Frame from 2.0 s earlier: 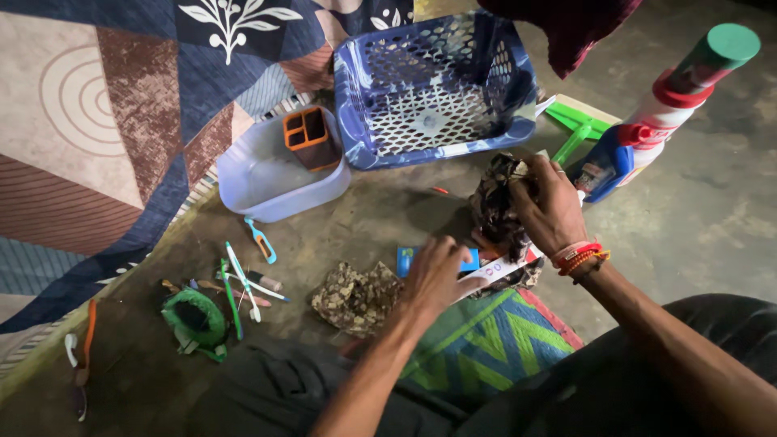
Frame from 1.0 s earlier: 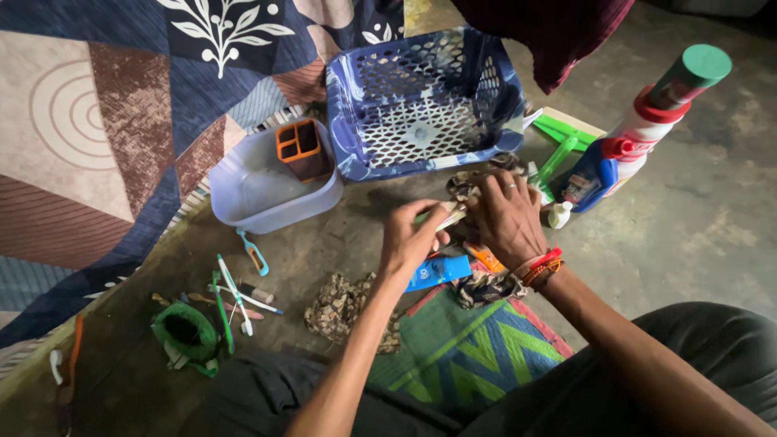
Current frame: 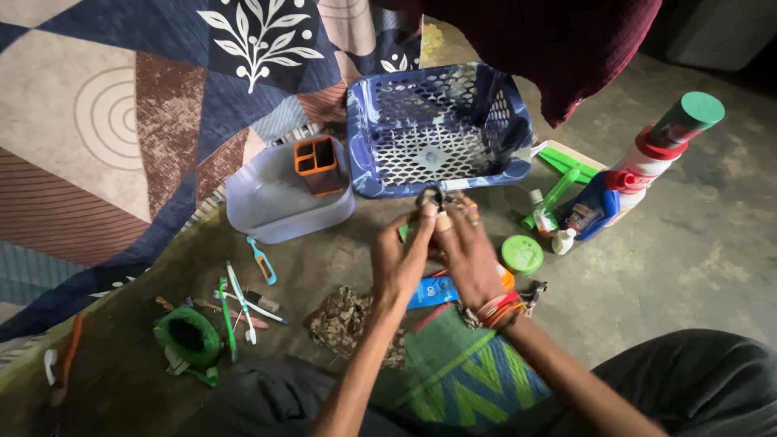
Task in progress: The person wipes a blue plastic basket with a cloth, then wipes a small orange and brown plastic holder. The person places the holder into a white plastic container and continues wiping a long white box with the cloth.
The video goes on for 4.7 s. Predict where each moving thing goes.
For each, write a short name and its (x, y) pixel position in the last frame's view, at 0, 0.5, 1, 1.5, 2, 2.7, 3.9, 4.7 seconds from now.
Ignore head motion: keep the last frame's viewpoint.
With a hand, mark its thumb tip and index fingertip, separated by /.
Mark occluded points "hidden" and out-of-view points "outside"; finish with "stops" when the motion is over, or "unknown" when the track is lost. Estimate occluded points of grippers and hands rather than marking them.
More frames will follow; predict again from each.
long white toothbrush package: (425, 227) (412, 213) (393, 218) (378, 214) (402, 226) (419, 261) (421, 252) (396, 207)
dark patterned cloth: (437, 204) (456, 189) (435, 229) (420, 235) (413, 229) (433, 190) (443, 201) (407, 233)
left hand: (427, 211)/(431, 218) (371, 192)/(406, 195) (334, 186)/(386, 187) (365, 194)/(382, 181) (388, 194)/(407, 190) (424, 207)/(442, 207) (419, 206)/(433, 198) (383, 197)/(395, 185)
right hand: (446, 227)/(448, 206) (461, 199)/(465, 183) (450, 224)/(451, 207) (428, 230)/(436, 208) (427, 250)/(415, 226) (442, 199)/(439, 171) (443, 187)/(452, 167) (410, 249)/(406, 223)

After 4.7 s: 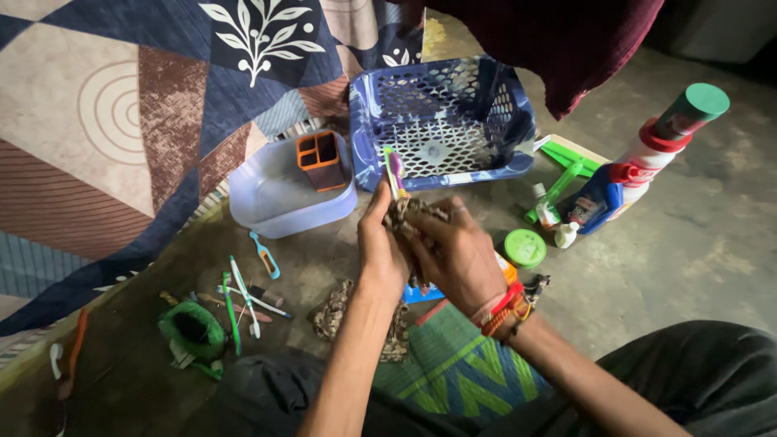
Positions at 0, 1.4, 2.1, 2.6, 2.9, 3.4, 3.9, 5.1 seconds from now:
long white toothbrush package: (398, 197) (419, 214) (390, 214) (392, 222) (424, 231) (410, 183) (384, 190) (371, 191)
dark patterned cloth: (410, 221) (447, 183) (426, 217) (413, 226) (426, 164) (430, 219) (412, 245) (393, 268)
left hand: (385, 187)/(397, 175) (411, 193)/(409, 171) (377, 186)/(375, 162) (386, 187)/(389, 170) (410, 194)/(412, 172) (401, 185)/(416, 170) (364, 177)/(384, 168) (349, 178)/(364, 164)
right hand: (413, 237)/(409, 212) (455, 167)/(459, 141) (437, 193)/(438, 176) (410, 231)/(410, 215) (422, 177)/(424, 156) (426, 200)/(431, 177) (421, 243)/(416, 224) (401, 271)/(399, 247)

